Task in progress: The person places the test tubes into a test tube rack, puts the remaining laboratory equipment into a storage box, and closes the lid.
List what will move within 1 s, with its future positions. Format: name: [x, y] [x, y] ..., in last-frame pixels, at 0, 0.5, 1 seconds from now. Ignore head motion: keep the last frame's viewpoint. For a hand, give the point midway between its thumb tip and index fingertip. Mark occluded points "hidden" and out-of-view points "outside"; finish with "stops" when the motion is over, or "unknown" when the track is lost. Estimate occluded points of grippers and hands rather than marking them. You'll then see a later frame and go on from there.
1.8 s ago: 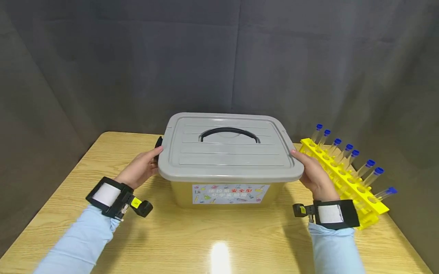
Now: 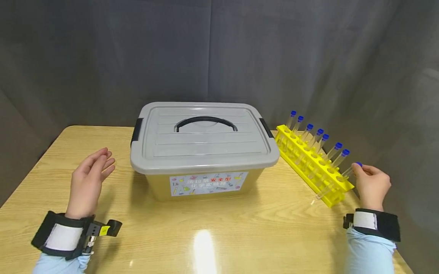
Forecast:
test tube with blue cap: [337, 182] [341, 179] [327, 179]
yellow test tube rack: [313, 165] [313, 165] [302, 165]
left hand: [114, 152] [125, 151] [146, 152]
right hand: [350, 164] [346, 164] [317, 175]

